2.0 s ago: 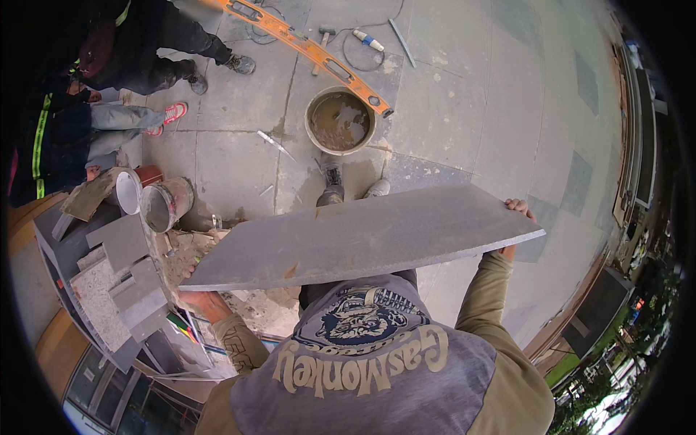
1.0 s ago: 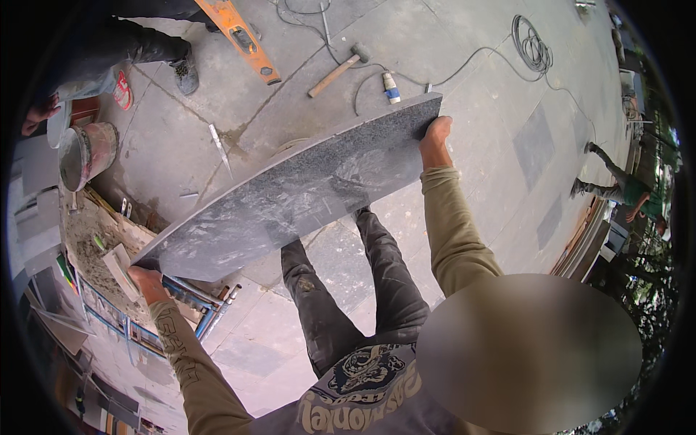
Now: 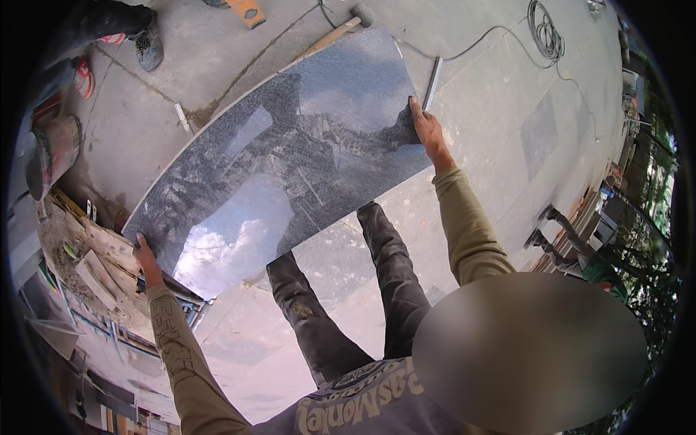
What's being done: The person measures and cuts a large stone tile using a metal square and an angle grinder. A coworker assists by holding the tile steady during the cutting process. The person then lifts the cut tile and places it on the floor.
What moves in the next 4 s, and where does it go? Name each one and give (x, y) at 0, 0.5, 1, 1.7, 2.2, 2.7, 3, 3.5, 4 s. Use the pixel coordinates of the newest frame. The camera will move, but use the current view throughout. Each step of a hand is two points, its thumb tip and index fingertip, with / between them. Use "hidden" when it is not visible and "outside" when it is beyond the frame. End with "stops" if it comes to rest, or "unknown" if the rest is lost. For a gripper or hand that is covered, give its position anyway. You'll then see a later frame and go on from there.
large dark gray stone tile: (281, 165) (291, 166) (289, 163) (337, 146) (316, 128) (298, 142) (291, 139) (287, 144) (328, 115)
left hand: (143, 230)/(140, 238) (355, 230)/(317, 196) (333, 218)/(304, 183) (395, 127)/(353, 115) (378, 109)/(335, 97) (397, 125)/(352, 122) (406, 124)/(368, 117) (416, 123)/(379, 133) (369, 99)/(366, 94)
right hand: (413, 99)/(412, 118) (410, 137)/(412, 136) (454, 225)/(446, 223) (517, 158)/(509, 159) (514, 140)/(508, 143) (442, 4)/(437, 9) outside outside outside

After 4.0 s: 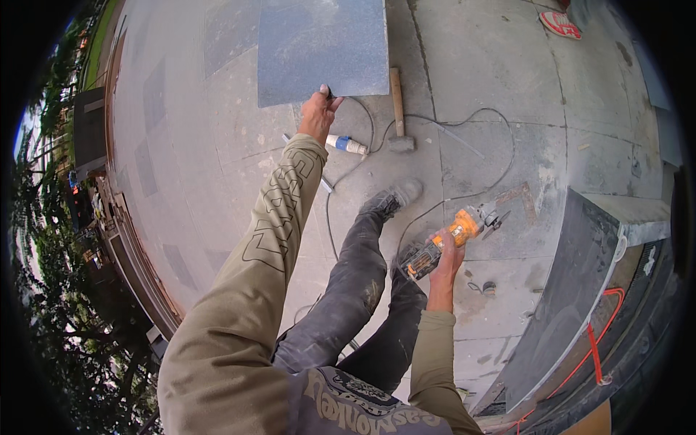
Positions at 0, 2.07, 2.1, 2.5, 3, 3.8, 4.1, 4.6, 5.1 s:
large dark gray stone tile: (322, 38) (300, 66) stops
orange corded angle grinder: (455, 235) (280, 162) (280, 162) (281, 153) (295, 168) (285, 151) (282, 142) (277, 138) (278, 133)
left hand: (321, 85)/(327, 89) (330, 146)/(328, 134) (330, 148)/(328, 135) (319, 147)/(324, 133) (303, 138)/(306, 136) (284, 132)/(286, 120) (279, 128)/(280, 109) (271, 124)/(275, 110) (272, 118)/(273, 103)
right hand: (447, 229)/(446, 229) (313, 146)/(311, 129) (313, 145)/(311, 128) (316, 135)/(311, 120) (335, 148)/(324, 130) (326, 129)/(301, 113) (328, 122)/(291, 114) (321, 118)/(284, 111) (320, 117)/(281, 112)

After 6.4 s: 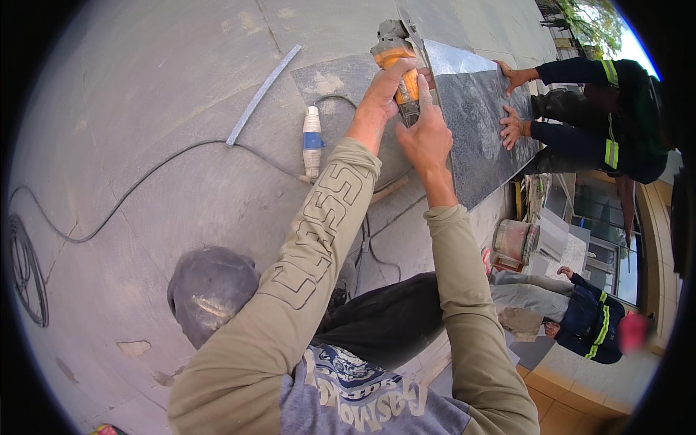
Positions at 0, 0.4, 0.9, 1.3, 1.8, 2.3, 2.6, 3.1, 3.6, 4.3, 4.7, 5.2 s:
orange corded angle grinder: (400, 70) (399, 68) (401, 73) (401, 70) (373, 77) (384, 78) (399, 79) (402, 75) (397, 83) (401, 73) stops
left hand: (413, 62)/(416, 59) (413, 60)/(416, 59) (415, 66)/(418, 64) (415, 62)/(417, 62) (389, 73)/(390, 71) (399, 77)/(399, 76) (409, 74)/(407, 73) (416, 71)/(414, 69) (413, 82)/(422, 83) (417, 72)/(421, 71) stops
right hand: (402, 125)/(423, 77) (401, 123)/(423, 77) (402, 129)/(424, 84) (401, 123)/(424, 78) (383, 130)/(403, 90) (392, 133)/(415, 94) (399, 132)/(422, 90) (402, 125)/(424, 84) (401, 136)/(420, 92) (402, 125)/(423, 82) stops

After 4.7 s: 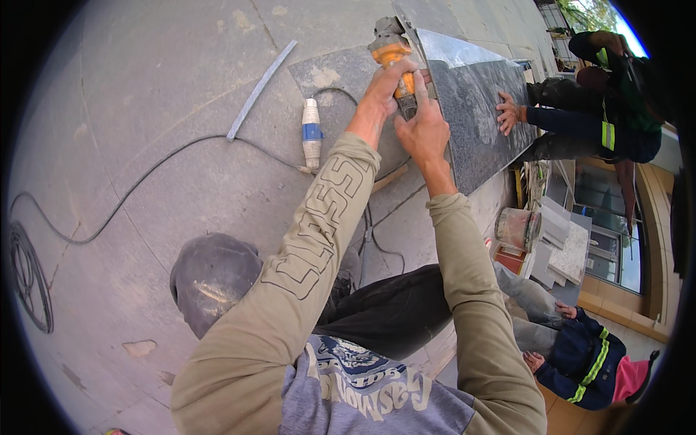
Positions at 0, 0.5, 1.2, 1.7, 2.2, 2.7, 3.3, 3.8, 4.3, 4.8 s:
left hand: (413, 65)/(418, 63) (413, 65)/(414, 64) (414, 63)/(416, 65) (411, 54)/(412, 55) (416, 66)/(419, 66) (416, 65)/(416, 64) (415, 59)/(415, 59) (420, 82)/(423, 77) (416, 70)/(417, 68) (416, 64)/(415, 62)
right hand: (400, 118)/(419, 73) (397, 115)/(420, 74) (397, 112)/(419, 73) (395, 102)/(417, 64) (399, 115)/(422, 75) (396, 112)/(422, 75) (395, 105)/(421, 68) (403, 127)/(430, 91) (400, 117)/(426, 84) (400, 113)/(425, 76)

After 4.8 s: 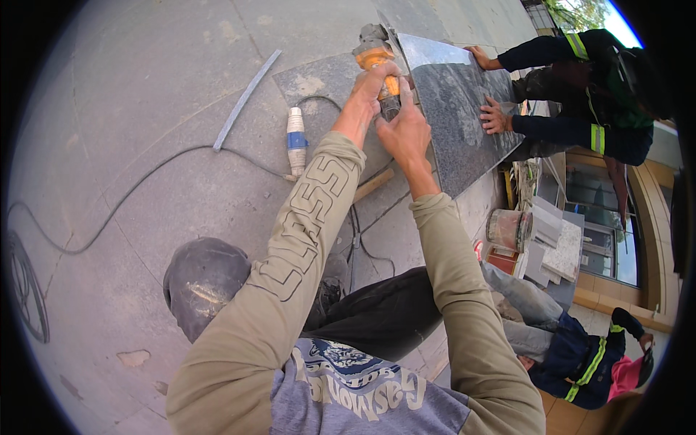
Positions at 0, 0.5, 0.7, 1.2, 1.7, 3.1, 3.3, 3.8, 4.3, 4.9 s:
orange corded angle grinder: (380, 69) (381, 76) (381, 81) (382, 78) (381, 72) (383, 80) (383, 77) (386, 85) (388, 92) (384, 83)
left hand: (396, 68)/(395, 67) (400, 79)/(398, 75) (401, 86)/(399, 81) (401, 80)/(398, 76) (396, 67)/(395, 67) (400, 77)/(400, 76) (399, 74)/(399, 74) (405, 84)/(402, 82) (406, 93)/(404, 89) (404, 84)/(401, 81)
right hand: (381, 119)/(405, 81) (381, 125)/(408, 86) (381, 128)/(409, 91) (380, 125)/(408, 88) (379, 118)/(406, 82) (382, 127)/(409, 91) (382, 122)/(409, 88) (387, 135)/(412, 96) (387, 141)/(414, 105) (384, 131)/(411, 95)

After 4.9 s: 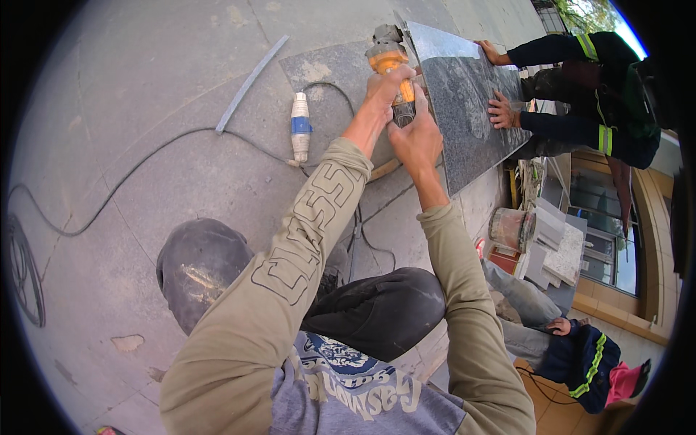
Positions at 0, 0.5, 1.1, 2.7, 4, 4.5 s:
orange corded angle grinder: (393, 71) (395, 78) (399, 88) (401, 100) (399, 96) (402, 104)
left hand: (413, 72)/(410, 71) (415, 78)/(412, 75) (419, 94)/(415, 89) (422, 105)/(418, 101) (421, 101)/(416, 100) (424, 114)/(420, 111)
right hand: (391, 118)/(420, 85) (396, 127)/(423, 91) (399, 136)/(423, 101) (401, 147)/(426, 110) (402, 147)/(426, 109) (403, 153)/(428, 117)

